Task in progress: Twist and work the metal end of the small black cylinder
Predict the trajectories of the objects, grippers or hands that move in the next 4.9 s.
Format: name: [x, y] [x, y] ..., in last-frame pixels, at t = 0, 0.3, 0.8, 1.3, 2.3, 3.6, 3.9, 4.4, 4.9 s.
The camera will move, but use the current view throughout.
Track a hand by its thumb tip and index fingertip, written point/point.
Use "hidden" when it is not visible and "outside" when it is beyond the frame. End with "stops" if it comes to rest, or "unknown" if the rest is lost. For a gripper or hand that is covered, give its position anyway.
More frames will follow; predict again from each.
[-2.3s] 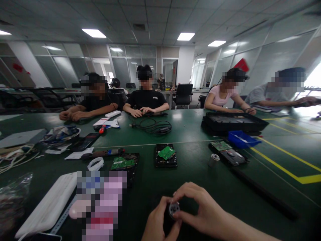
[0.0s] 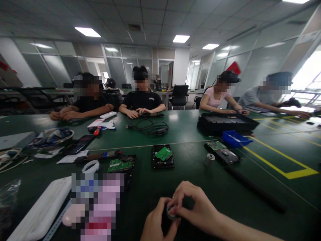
right hand: [172, 209]/[180, 208] [199, 203]/[209, 206] [197, 208]/[201, 204] [168, 214]/[172, 208] [170, 212]/[172, 205] [173, 212]/[175, 211] [172, 215]/[172, 205] [198, 198]/[208, 199] [204, 206]/[215, 217]

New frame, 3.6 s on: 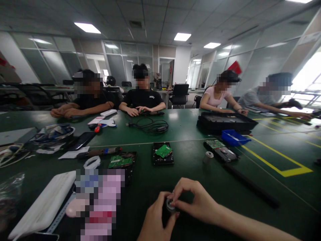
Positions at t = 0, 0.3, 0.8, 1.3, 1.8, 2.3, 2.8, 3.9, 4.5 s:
right hand: [172, 205]/[174, 204] [171, 208]/[171, 199] [196, 192]/[206, 194] [201, 200]/[212, 211] [171, 203]/[185, 210] [170, 204]/[183, 207] [172, 219]/[168, 198] [172, 215]/[166, 200] [173, 218]/[168, 202]

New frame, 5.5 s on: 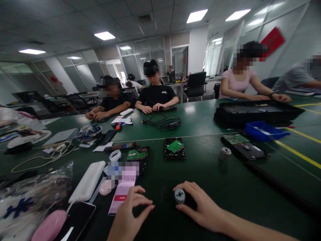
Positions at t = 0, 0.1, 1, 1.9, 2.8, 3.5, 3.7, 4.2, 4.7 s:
left hand: [150, 202]/[149, 199] [146, 211]/[144, 199] [177, 194]/[179, 190] [169, 192]/[162, 186] [179, 191]/[176, 188] [175, 195]/[183, 185] [178, 194]/[178, 190] [145, 200]/[137, 208] [162, 199]/[160, 203]

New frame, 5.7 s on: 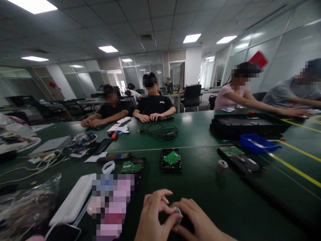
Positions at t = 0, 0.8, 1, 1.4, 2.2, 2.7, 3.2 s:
left hand: [175, 215]/[173, 199] [147, 226]/[144, 215] [162, 214]/[163, 210] [171, 210]/[172, 207] [175, 214]/[176, 213] [174, 211]/[171, 205] [167, 205]/[168, 206]

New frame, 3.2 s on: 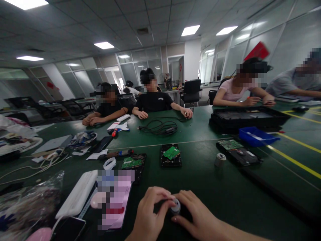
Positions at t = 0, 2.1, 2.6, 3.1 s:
left hand: [166, 197]/[167, 197] [180, 215]/[176, 203] [178, 221]/[173, 196] [182, 218]/[170, 192]
right hand: [175, 220]/[171, 205] [202, 206]/[201, 205] [200, 209]/[199, 207] [172, 204]/[172, 201]

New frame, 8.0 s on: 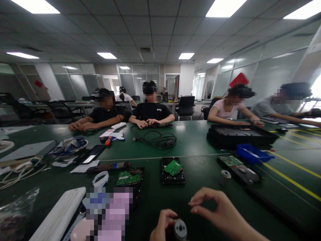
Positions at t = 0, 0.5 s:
right hand: [191, 208]/[192, 206] [209, 215]/[210, 217]

